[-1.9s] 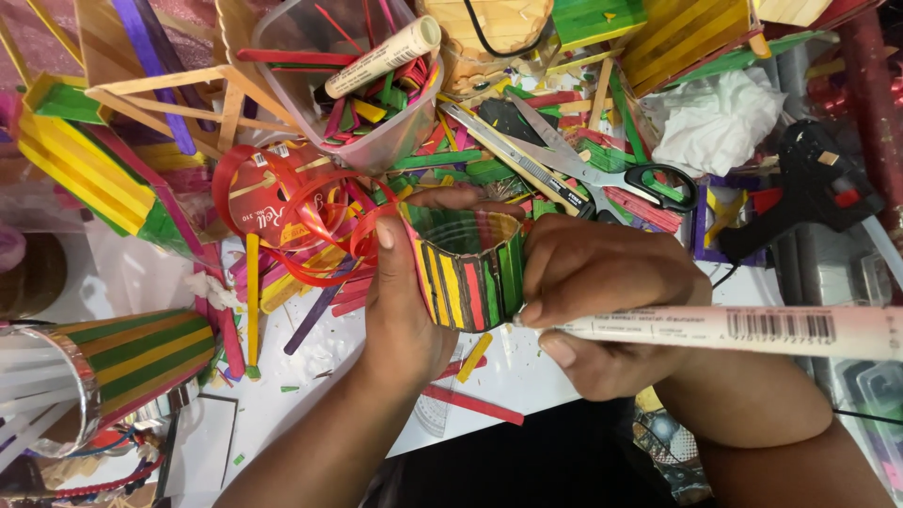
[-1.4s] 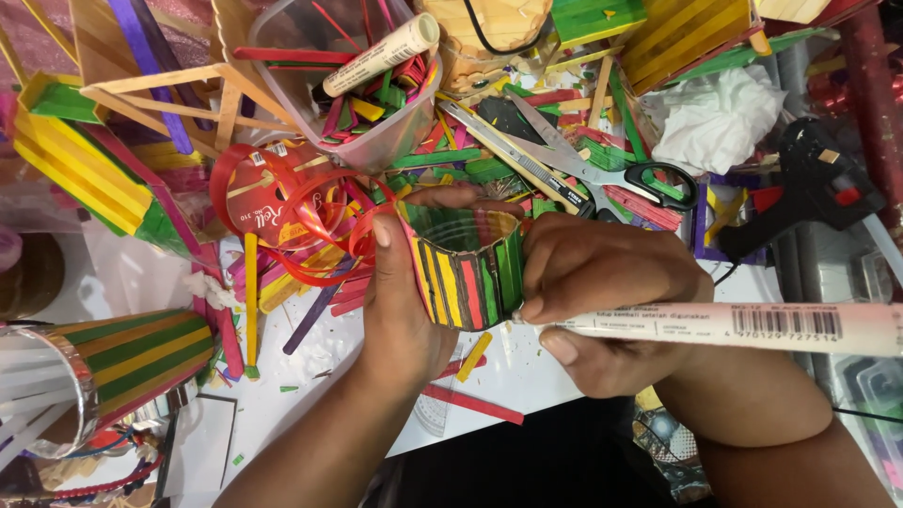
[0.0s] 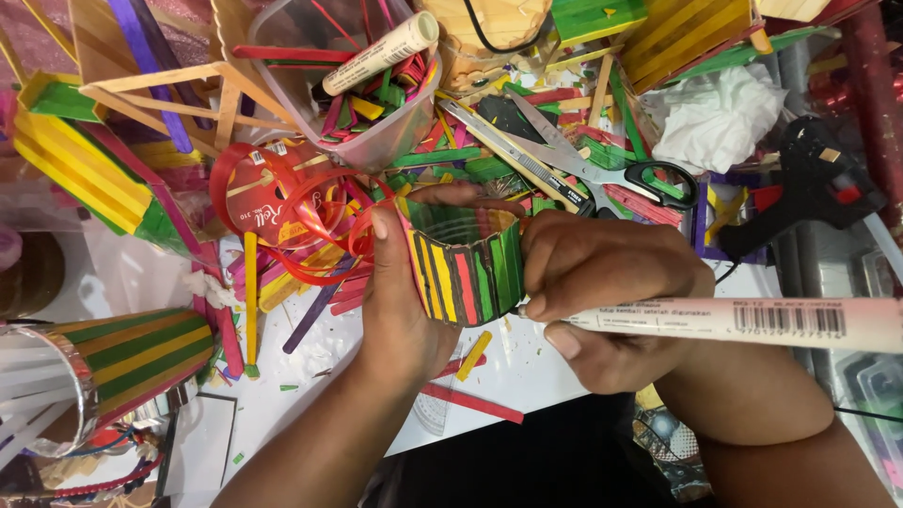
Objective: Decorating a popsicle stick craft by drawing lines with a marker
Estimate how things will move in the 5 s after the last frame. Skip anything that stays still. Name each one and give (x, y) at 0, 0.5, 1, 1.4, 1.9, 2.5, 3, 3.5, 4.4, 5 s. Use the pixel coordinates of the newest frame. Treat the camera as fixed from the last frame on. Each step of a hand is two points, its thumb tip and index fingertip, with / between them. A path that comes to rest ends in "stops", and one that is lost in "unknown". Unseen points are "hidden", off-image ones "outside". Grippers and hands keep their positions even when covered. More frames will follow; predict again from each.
striped popsicle stick cup: (463, 262) (465, 264) (467, 266) (469, 266) (471, 267) (473, 269) stops
white marker with black tip: (705, 319) (706, 318) (714, 307) (711, 300) (716, 304) (716, 291) (721, 275) stops
left hand: (374, 218)/(469, 196) (373, 220)/(469, 197) (378, 218)/(473, 197) (379, 220)/(474, 198) (380, 221)/(476, 199) (385, 224)/(479, 202) (392, 223)/(480, 204) stops
right hand: (550, 332)/(536, 309) (553, 329)/(534, 306) (562, 325)/(548, 305) (558, 316)/(543, 293) (554, 319)/(541, 297) (558, 297)/(552, 273) (561, 281)/(556, 252) (566, 280)/(558, 248) stops

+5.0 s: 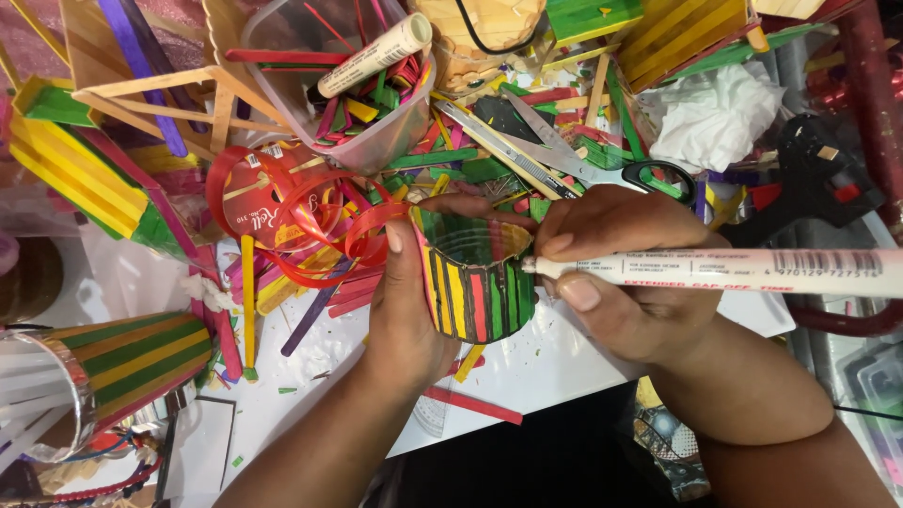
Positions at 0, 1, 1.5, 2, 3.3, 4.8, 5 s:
white marker with black tip: (715, 270) (716, 268) (715, 277) (714, 277) (700, 315) (708, 281) (703, 292)
right hand: (564, 280)/(556, 249) (563, 281)/(550, 253) (562, 295)/(557, 266) (564, 297)/(558, 268) (541, 338)/(531, 317) (558, 302)/(542, 272) (551, 316)/(536, 289)

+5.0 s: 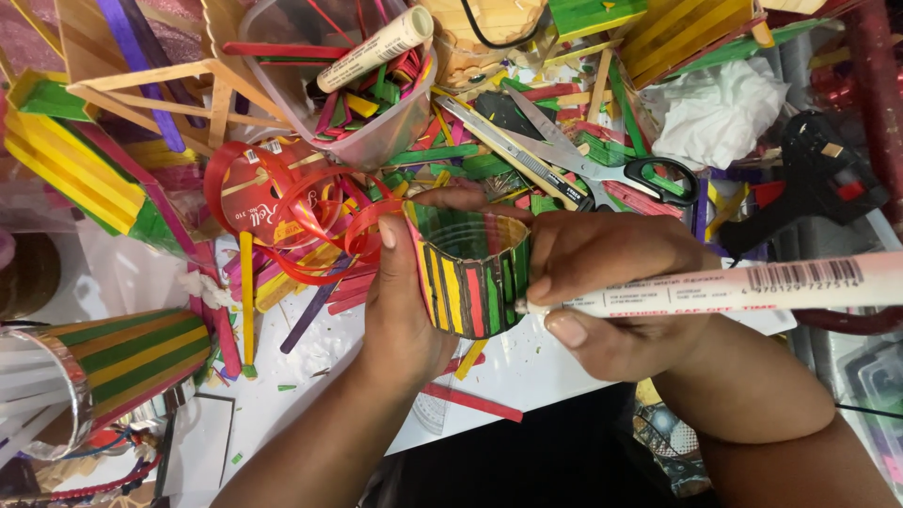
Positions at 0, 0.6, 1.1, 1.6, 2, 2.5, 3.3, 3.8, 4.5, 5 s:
striped popsicle stick cup: (470, 271) (465, 270) (473, 274) (477, 274) (458, 269) (528, 167) (507, 209) (500, 211) (493, 211) (493, 208)
white marker with black tip: (708, 291) (701, 314) (712, 281) (720, 263) (571, 285) (635, 224) (642, 232) (637, 239) (689, 252) (722, 340)
left hand: (385, 227)/(475, 201) (377, 221)/(475, 200) (387, 228)/(480, 208) (397, 229)/(486, 211) (372, 216)/(464, 196) (523, 287)/(458, 153) (516, 261)/(446, 136) (505, 251)/(421, 132) (498, 237)/(452, 177) (511, 230)/(452, 176)
right hand: (553, 314)/(538, 288) (542, 340)/(532, 319) (564, 304)/(547, 270) (588, 283)/(564, 242) (504, 330)/(494, 255) (543, 236)/(606, 165) (555, 256)/(601, 177) (547, 267)/(591, 180) (592, 248)/(647, 178) (623, 316)/(621, 263)

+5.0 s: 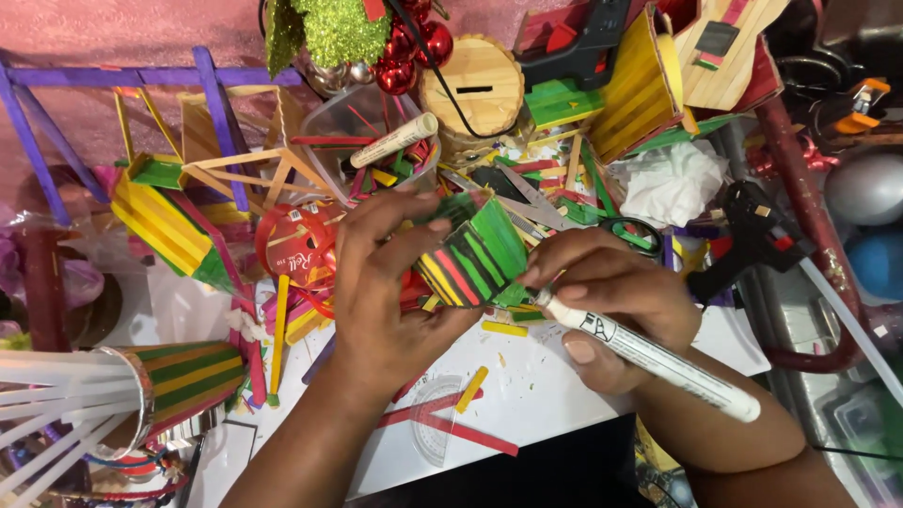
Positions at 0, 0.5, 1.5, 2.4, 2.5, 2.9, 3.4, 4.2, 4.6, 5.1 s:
striped popsicle stick cup: (470, 254) (481, 261) (489, 275) (475, 263) (477, 264) (477, 259) (485, 265) stops
white marker with black tip: (646, 354) (606, 297) (617, 301) (653, 294) (656, 309) (653, 301) (676, 321) (670, 313) (665, 308) (666, 306)
left hand: (487, 272)/(437, 229) (481, 297)/(461, 231) (510, 351)/(461, 199) (520, 334)/(432, 181) (521, 340)/(437, 182) (521, 333)/(438, 178) (531, 327)/(444, 192) stops
right hand: (573, 339)/(566, 294) (522, 319)/(561, 242) (549, 338)/(580, 246) (605, 302)/(571, 245) (577, 305)/(565, 271) (561, 299)/(567, 269) (564, 305)/(574, 275) (563, 293)/(567, 264) stops

